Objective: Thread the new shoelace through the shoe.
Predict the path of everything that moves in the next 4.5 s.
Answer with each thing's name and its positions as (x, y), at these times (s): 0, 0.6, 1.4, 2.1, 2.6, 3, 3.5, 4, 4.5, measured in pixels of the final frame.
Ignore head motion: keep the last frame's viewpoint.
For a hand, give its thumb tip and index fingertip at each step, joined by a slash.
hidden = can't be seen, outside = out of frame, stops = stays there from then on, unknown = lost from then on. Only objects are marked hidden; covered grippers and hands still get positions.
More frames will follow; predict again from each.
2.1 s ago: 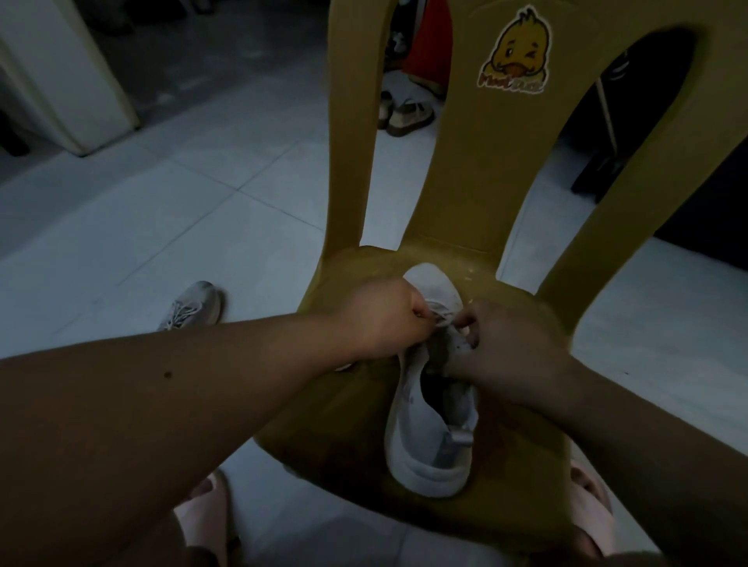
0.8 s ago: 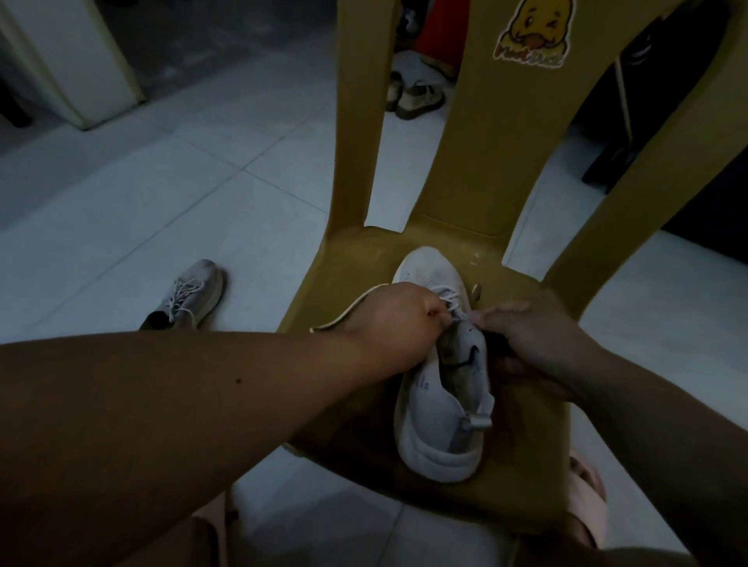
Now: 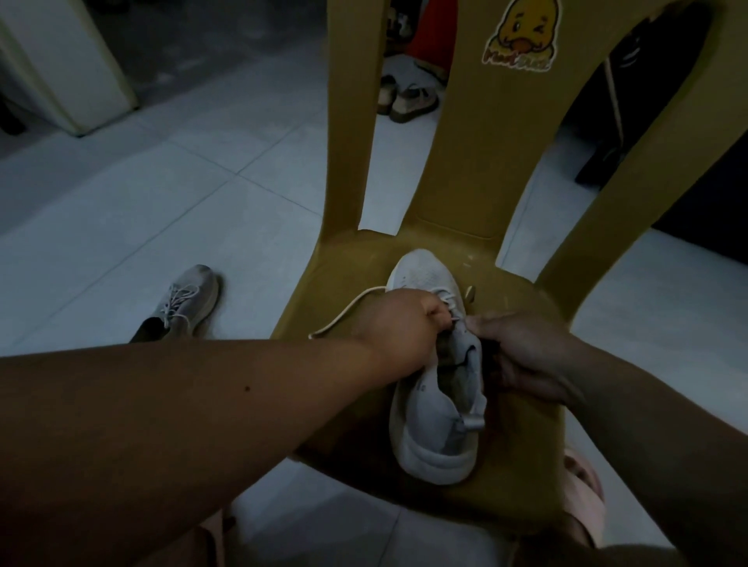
light grey sneaker: (436, 367) (440, 361) (444, 356) stops
white shoelace: (448, 304) (456, 301) (462, 305) (464, 298) (462, 301) (460, 300) (455, 298) (467, 298) (438, 297)
left hand: (442, 313)/(441, 324) (463, 309)/(457, 314) (455, 333)/(454, 278) (447, 340)/(445, 275) (427, 302)/(402, 319) (319, 329)/(286, 334) (267, 318)/(244, 331) (459, 336)/(433, 303) (420, 328)/(419, 328)
right hand: (462, 323)/(445, 334) (468, 299)/(457, 308) (482, 277)/(481, 287) (645, 198)/(659, 215) (600, 204)/(601, 226) (619, 195)/(596, 213) (613, 202)/(592, 229) (538, 191)/(518, 165) (447, 303)/(436, 306)

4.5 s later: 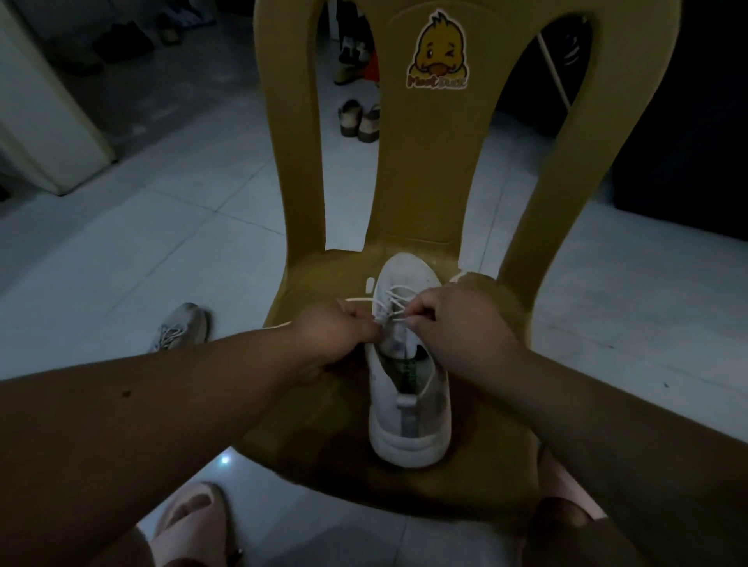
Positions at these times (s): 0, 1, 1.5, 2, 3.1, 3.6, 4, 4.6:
white shoelace: (397, 304) (399, 302) (393, 305) (390, 303) (373, 317) (400, 315) (378, 313) (385, 312)
left hand: (385, 336)/(384, 336) (388, 333)/(391, 332) (384, 342)/(389, 341) (384, 335)/(388, 330) (360, 222)/(369, 233) (389, 312)/(377, 324) (306, 255)/(298, 276) (359, 272)/(377, 284)
right hand: (406, 309)/(397, 313) (396, 319)/(387, 319) (390, 320)/(385, 322) (390, 322)/(379, 322) (369, 341)/(380, 299) (379, 347)/(399, 298) (386, 353)/(403, 300) (397, 363)/(398, 292)

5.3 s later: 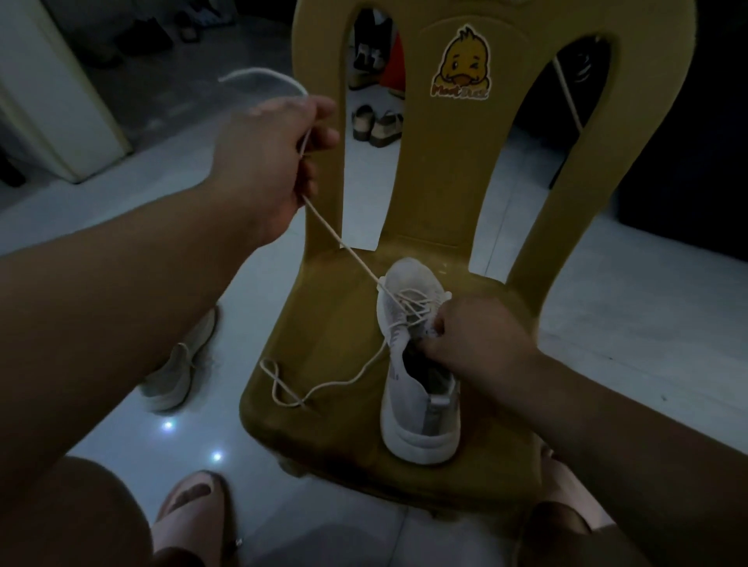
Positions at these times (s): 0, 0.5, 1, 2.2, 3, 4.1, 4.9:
white shoelace: (403, 307) (405, 307) (403, 309) (421, 308) (425, 307) stops
left hand: (305, 105)/(328, 106) (381, 244)/(393, 255) (412, 257)/(415, 276) (423, 331)/(419, 329) (429, 322)/(433, 336) (431, 321)/(431, 329) (434, 321)/(434, 327)
right hand: (418, 334)/(436, 344) (415, 272)/(412, 291) (418, 252)/(403, 272) (439, 334)/(433, 335) (446, 335)/(432, 334) (446, 325)/(439, 326) (444, 325)/(437, 327)

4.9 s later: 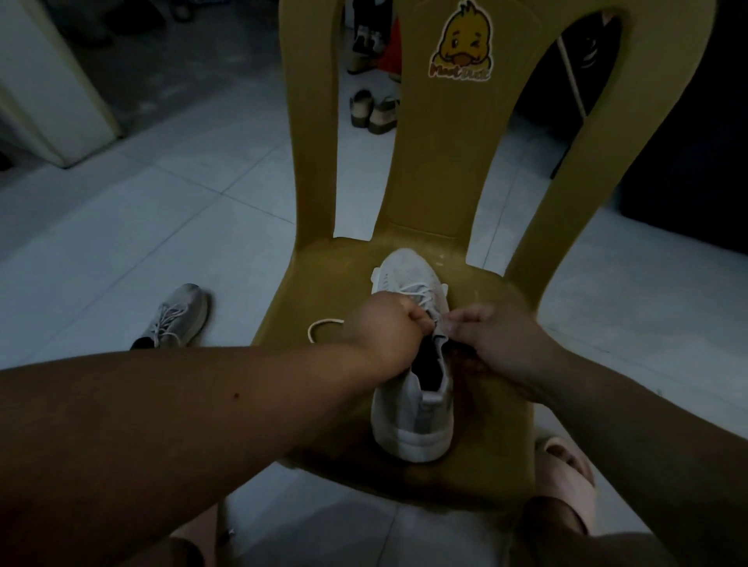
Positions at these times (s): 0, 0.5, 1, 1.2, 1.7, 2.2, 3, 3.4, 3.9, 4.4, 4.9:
light grey sneaker: (415, 357) (417, 355) (415, 356) (415, 354) (415, 354) (417, 355) (418, 351) (420, 354) (398, 350) (382, 324) (380, 349)
white shoelace: (422, 299) (432, 300) (430, 299) (430, 299) (435, 307) (436, 309) (435, 308) (429, 297) (380, 312) (362, 313) (369, 340)
left hand: (428, 314)/(428, 320) (433, 313)/(441, 324) (417, 319)/(416, 326) (427, 317)/(428, 327) (443, 319)/(439, 314) (449, 338)/(447, 302) (426, 340)/(439, 293) (416, 308)/(434, 293) (368, 304)/(381, 281) (373, 365)/(397, 327) (371, 388)/(354, 320)
right hand: (439, 319)/(431, 321) (442, 317)/(438, 311) (430, 323)/(429, 314) (433, 324)/(432, 312) (441, 309)/(435, 311) (650, 169)/(640, 177) (541, 225)/(552, 237) (424, 314)/(447, 329) (445, 320)/(445, 337) (454, 285)/(429, 280) (406, 304)/(405, 309)

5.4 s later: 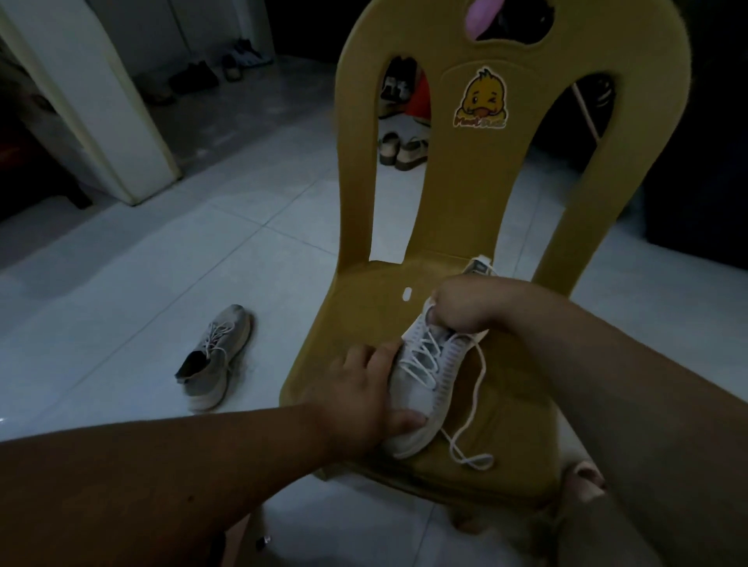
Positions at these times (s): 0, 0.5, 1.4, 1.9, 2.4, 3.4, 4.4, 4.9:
light grey sneaker: (430, 360) (425, 356) (419, 348) (416, 350) (433, 348) (444, 349) (429, 354) (429, 356)
white shoelace: (423, 355) (418, 352) (414, 346) (415, 341) (426, 334) (454, 342) (433, 346) (429, 350)
left hand: (428, 415)/(403, 333) (429, 412)/(396, 328) (432, 415)/(394, 319) (430, 382)/(395, 300) (403, 331)/(407, 318) (454, 306)/(450, 322) (435, 299)/(426, 329) (431, 310)/(420, 326)
right hand: (427, 315)/(435, 323) (426, 321)/(407, 319) (416, 306)/(398, 273) (416, 305)/(400, 278) (413, 296)/(392, 246) (428, 400)/(470, 327) (448, 363)/(448, 369) (425, 344)/(423, 338)

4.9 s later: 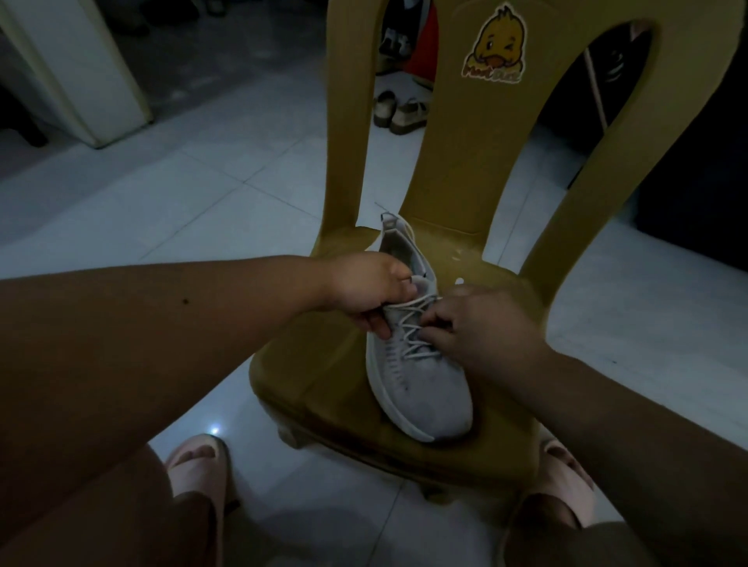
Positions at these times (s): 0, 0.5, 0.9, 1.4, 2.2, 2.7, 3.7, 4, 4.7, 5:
light grey sneaker: (414, 333) (421, 331) (416, 331) (418, 329) (426, 328) (428, 337) (425, 331) (424, 328) (433, 331) (425, 327)
white shoelace: (415, 326) (420, 324) (413, 329) (421, 322) (431, 316) (431, 324) (439, 327) (439, 322) (436, 320) (431, 314)
left hand: (420, 284)/(407, 300) (414, 279)/(405, 299) (419, 281)/(413, 293) (415, 279)/(409, 301) (421, 316)/(424, 303) (423, 329)/(433, 314) (441, 282)/(434, 303) (441, 271)/(430, 294) (426, 292)/(425, 297) (404, 257)/(417, 278)
right hand: (412, 320)/(409, 313) (426, 321)/(429, 324) (417, 339)/(417, 336) (426, 305)/(417, 302) (437, 292)/(432, 289) (429, 280)/(410, 282) (398, 401)/(481, 297) (397, 395)/(467, 294) (435, 290)/(425, 291) (439, 291)/(443, 294)

